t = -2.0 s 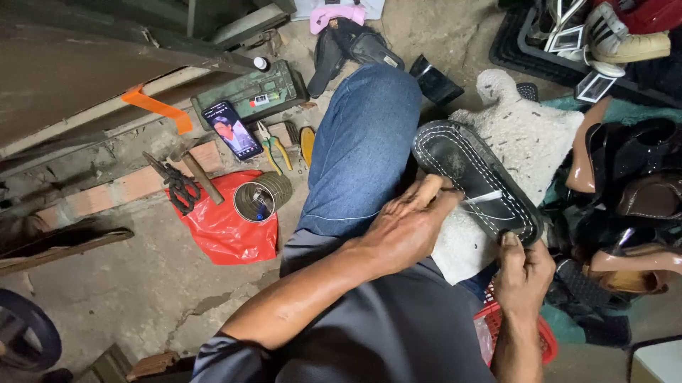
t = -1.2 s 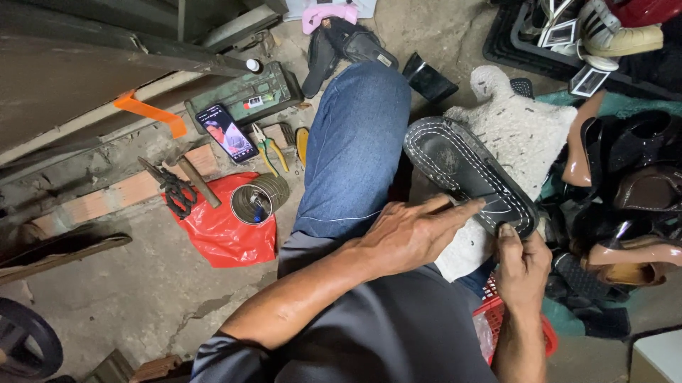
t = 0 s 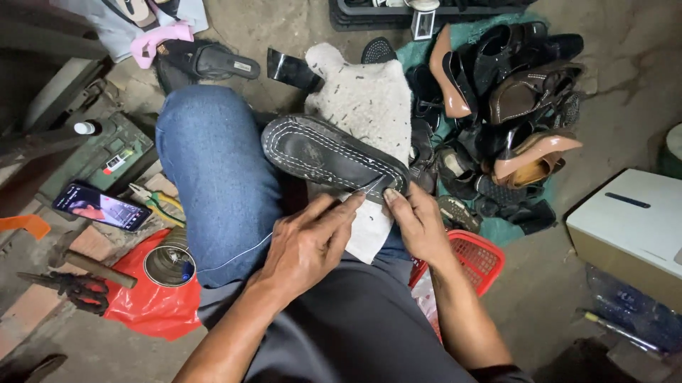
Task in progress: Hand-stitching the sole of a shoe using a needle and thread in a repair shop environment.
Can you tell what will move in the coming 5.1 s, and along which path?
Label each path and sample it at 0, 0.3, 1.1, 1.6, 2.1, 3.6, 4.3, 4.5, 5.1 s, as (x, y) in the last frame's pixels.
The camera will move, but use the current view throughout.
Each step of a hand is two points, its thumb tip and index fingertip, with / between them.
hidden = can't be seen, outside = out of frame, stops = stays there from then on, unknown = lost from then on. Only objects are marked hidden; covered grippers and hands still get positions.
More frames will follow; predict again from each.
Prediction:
black sandal with white-stitched sole: (335, 157) (335, 158) (328, 167) (330, 159) (329, 161) (307, 181) (303, 182) (303, 182) (325, 168)
stitching awl needle: (360, 191) (363, 191) hidden hidden hidden (338, 211) (266, 225) (264, 231) (298, 222)
white thread: (239, 255) (241, 253) (221, 263) (221, 263) (221, 263) (334, 212) (285, 208) (284, 211) (324, 209)
left hand: (349, 217)/(365, 200) (353, 216)/(370, 199) (323, 227)/(343, 197) (340, 218)/(364, 182) (341, 209)/(360, 184) (308, 220)/(305, 222) (278, 224)/(268, 242) (282, 226)/(281, 219) (319, 210)/(326, 202)
right hand: (390, 193)/(387, 207) (389, 192)/(386, 208) (363, 199)/(378, 202) (358, 190)/(368, 175) (367, 199)/(381, 193) (354, 215)/(344, 185) (398, 265)/(381, 246) (365, 253)/(364, 231) (336, 220)/(357, 172)

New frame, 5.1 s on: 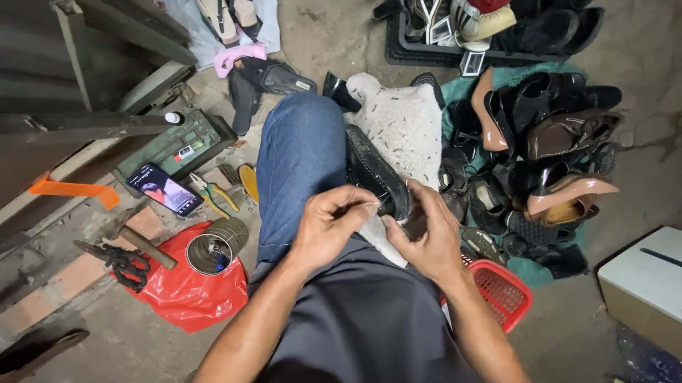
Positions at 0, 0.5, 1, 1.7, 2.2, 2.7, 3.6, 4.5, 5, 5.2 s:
black sandal with white-stitched sole: (376, 172) (379, 169) (380, 169) (382, 171) (386, 167) (382, 168) (381, 169) (384, 166) (392, 165) (392, 165)
stitching awl needle: (349, 215) (374, 211) hidden hidden hidden (402, 236) (403, 238) (414, 208) (421, 190) (422, 187)
white thread: (375, 205) (386, 198) (400, 197) (325, 221) (360, 201) (300, 229) (295, 230) stops
left hand: (371, 206)/(379, 199) (379, 208)/(364, 224) (397, 216)/(398, 206) (177, 307)/(179, 322) (338, 214)/(336, 178) (379, 233)/(396, 198) (382, 229)/(393, 209) (396, 219)/(402, 198) (402, 211)/(424, 199) (402, 205)/(422, 194)
right hand: (383, 219)/(408, 177) (402, 210)/(417, 181) (409, 214)/(423, 201) (410, 211)/(428, 219) (414, 208)/(429, 219) (450, 197)/(450, 197) (498, 204)/(485, 231) (421, 204)/(434, 220) (439, 192)/(439, 207) (440, 194)/(440, 208)

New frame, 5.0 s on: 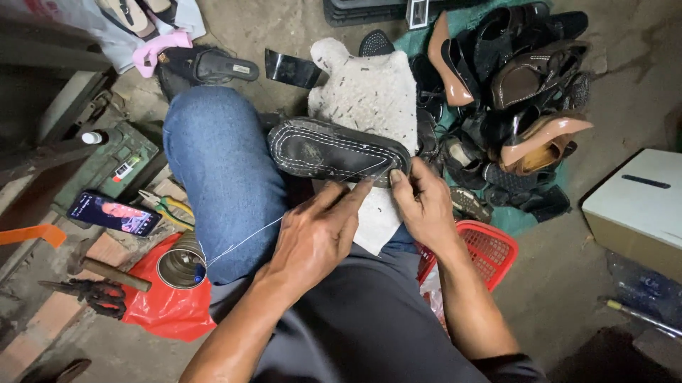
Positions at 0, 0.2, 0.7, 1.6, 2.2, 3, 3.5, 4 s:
black sandal with white-stitched sole: (339, 152) (340, 151) (339, 151) (334, 150) (321, 159) (320, 162) (312, 170) (302, 176)
stitching awl needle: (369, 179) (370, 175) (371, 176) hidden hidden hidden (341, 190) (242, 231)
white thread: (247, 238) (247, 239) (246, 239) (240, 242) (240, 242) (233, 247) (353, 188) (285, 202)
left hand: (351, 206)/(373, 187) (351, 199)/(372, 182) (352, 200)/(373, 184) (359, 199)/(363, 166) (322, 211)/(333, 192) (311, 214)/(320, 199) (318, 215)/(314, 215) (265, 227)/(234, 241)
right hand: (395, 172)/(399, 187) (397, 173)/(401, 188) (395, 174)/(400, 187) (375, 188)/(395, 198) (369, 178)/(364, 149) (360, 190)/(355, 176) (364, 202)/(360, 165) (372, 216)/(371, 224)

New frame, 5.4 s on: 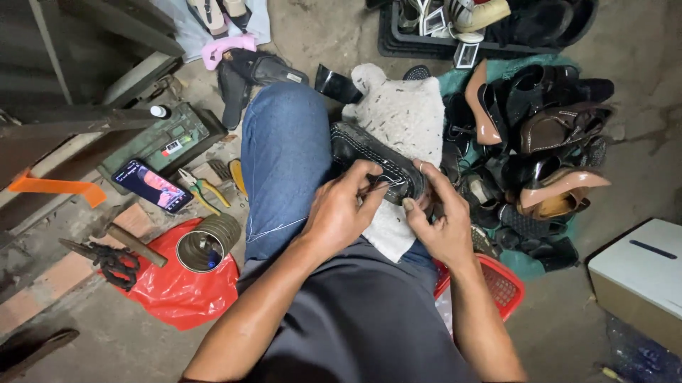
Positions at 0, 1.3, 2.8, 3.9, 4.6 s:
stitching awl needle: (373, 190) hidden hidden (395, 200) hidden
white thread: (375, 187) (305, 209) (280, 211) (286, 210) (276, 211)
left hand: (378, 188)/(379, 171) (376, 236)/(379, 227) (394, 192)/(400, 186) (394, 191)/(394, 169) (406, 210)/(408, 193)
right hand: (407, 201)/(419, 164) (416, 203)/(424, 164) (413, 195)/(421, 158) (412, 197)/(421, 159) (422, 194)/(429, 159)

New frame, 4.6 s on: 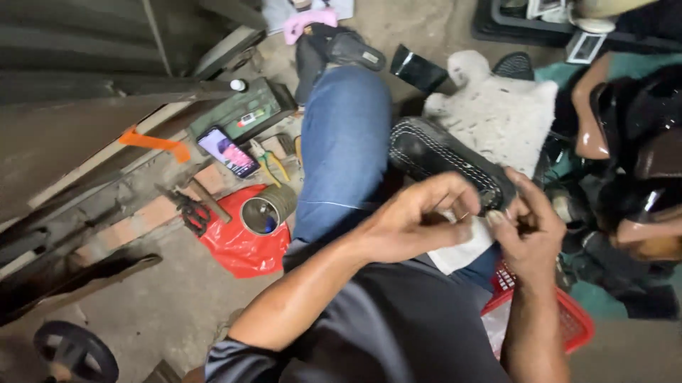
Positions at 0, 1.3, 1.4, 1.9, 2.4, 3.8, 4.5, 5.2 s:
black sandal with white-stitched sole: (450, 165) (454, 165) (456, 162) (450, 167) (449, 167) (454, 163) (461, 179) (462, 175)
stitching awl needle: hidden (461, 225) (455, 223) (453, 236) (464, 251) (481, 240) (470, 235) hidden
white thread: (330, 204) (336, 220) (340, 219) (341, 218) (338, 222) (336, 221) (333, 223) (345, 218)
left hand: (468, 232)/(474, 214) (443, 219)/(462, 193) (446, 213)/(459, 201) (440, 219)/(470, 205) (447, 234)/(476, 208) (459, 229)/(489, 197) (445, 227)/(479, 198) (468, 206)/(497, 199)
right hand: (492, 211)/(510, 172) (505, 208)/(523, 171) (500, 210)/(525, 174) (554, 209)/(550, 214) (498, 205)/(500, 199) (499, 211)/(510, 229) (518, 206)/(517, 227) (507, 198)/(503, 208)

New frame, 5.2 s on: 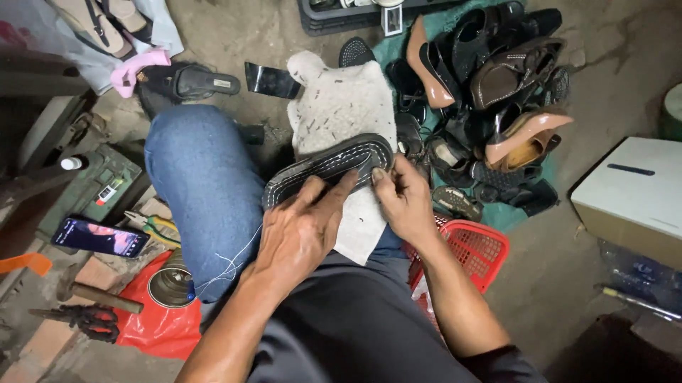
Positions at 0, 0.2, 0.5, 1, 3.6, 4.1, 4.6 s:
white thread: (232, 261) (234, 260) (235, 261) (200, 277) stops
smartphone with lit screen: (100, 237) (100, 237) (100, 237) (100, 237) hidden (47, 183) (39, 129)
left hand: (336, 200)/(358, 182) (337, 195)/(358, 181) (335, 199)/(358, 183) (356, 203)/(362, 215) unknown

